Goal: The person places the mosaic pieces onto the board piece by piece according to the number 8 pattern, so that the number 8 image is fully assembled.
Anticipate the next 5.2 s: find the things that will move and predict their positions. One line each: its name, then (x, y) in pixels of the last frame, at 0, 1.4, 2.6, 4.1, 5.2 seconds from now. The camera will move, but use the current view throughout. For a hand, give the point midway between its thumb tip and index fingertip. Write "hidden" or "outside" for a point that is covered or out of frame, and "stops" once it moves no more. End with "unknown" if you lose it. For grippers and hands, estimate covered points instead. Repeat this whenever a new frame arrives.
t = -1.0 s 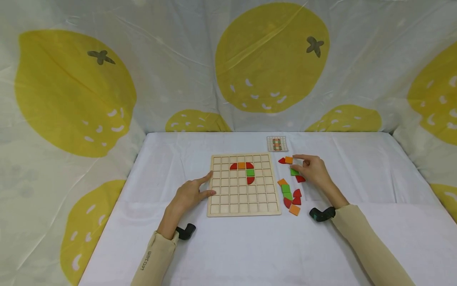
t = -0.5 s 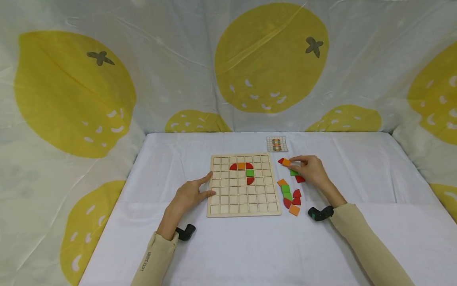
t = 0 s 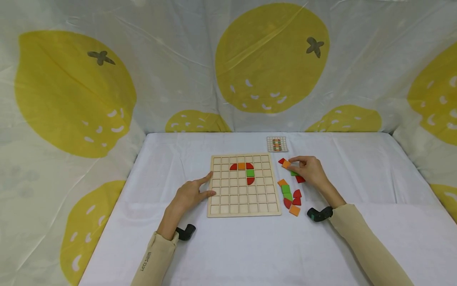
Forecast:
orange square tile: (286, 164) (251, 180) (242, 182) stops
right hand: (284, 165) (247, 182) (238, 182) (292, 174) (286, 175)

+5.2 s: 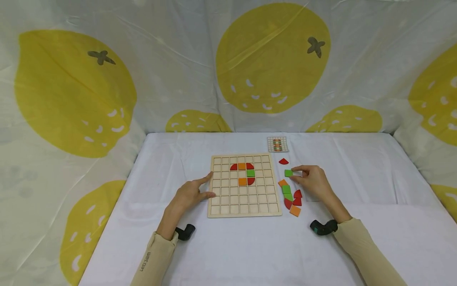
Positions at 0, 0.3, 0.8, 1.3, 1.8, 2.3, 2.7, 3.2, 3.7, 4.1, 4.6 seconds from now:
green square tile: (288, 172) (285, 171) (252, 176) (238, 175) (237, 174) stops
right hand: (287, 175) (283, 174) (251, 178) (236, 175) (234, 174) (233, 174) (230, 173) (230, 173) (250, 175) (279, 178) (295, 179)

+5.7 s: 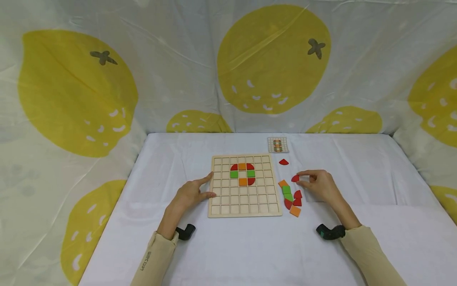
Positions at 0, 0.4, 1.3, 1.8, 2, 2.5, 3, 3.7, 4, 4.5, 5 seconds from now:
red quarter-circle tile: (296, 179) (293, 179) (289, 176) (288, 176) (278, 176) (247, 179) (237, 181) stops
right hand: (294, 179) (289, 180) (288, 178) (285, 178) (275, 178) (244, 180) (232, 183) (231, 183) (230, 182) (231, 181) (245, 176)

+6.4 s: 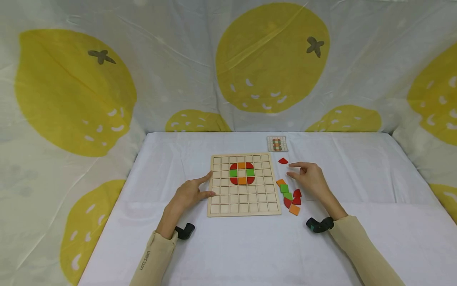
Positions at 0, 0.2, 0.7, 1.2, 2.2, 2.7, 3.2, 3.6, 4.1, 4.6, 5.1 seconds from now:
red quarter-circle tile: (283, 160) (283, 160) (282, 163) (283, 168) (285, 170) (285, 171) (278, 172) (257, 187) (253, 188) stops
right hand: (284, 170) (282, 166) (276, 164) (276, 170) (283, 172) (282, 172) (272, 174) (253, 188) (247, 191) stops

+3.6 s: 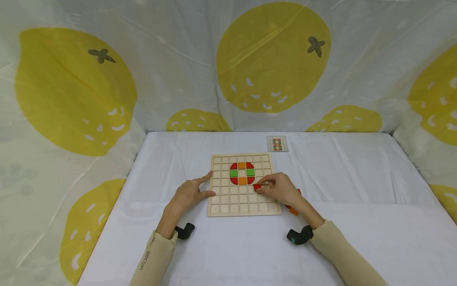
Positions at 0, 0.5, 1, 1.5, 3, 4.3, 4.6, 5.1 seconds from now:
orange square tile: hidden hidden hidden hidden (281, 182) (280, 179) (272, 181) (248, 189)
right hand: (253, 188) (248, 191) (246, 191) (246, 190) (277, 185) (278, 182) (269, 183) (245, 190)

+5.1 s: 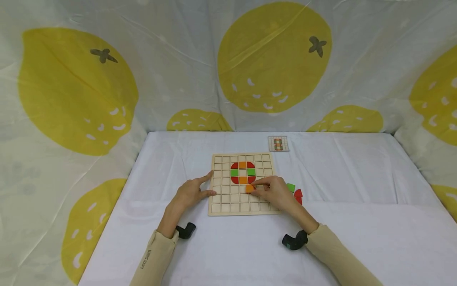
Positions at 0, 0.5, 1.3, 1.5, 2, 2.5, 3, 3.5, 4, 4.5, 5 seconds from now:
red quarter-circle tile: (298, 193) (298, 193) (298, 193) (298, 193) (298, 193) (297, 192) (297, 193) (298, 189) (298, 188) (258, 187) (238, 190)
right hand: (246, 189) (242, 189) (240, 189) (244, 188) (278, 185) (294, 192) (294, 190) (295, 190) (295, 189) (255, 188) (234, 191)

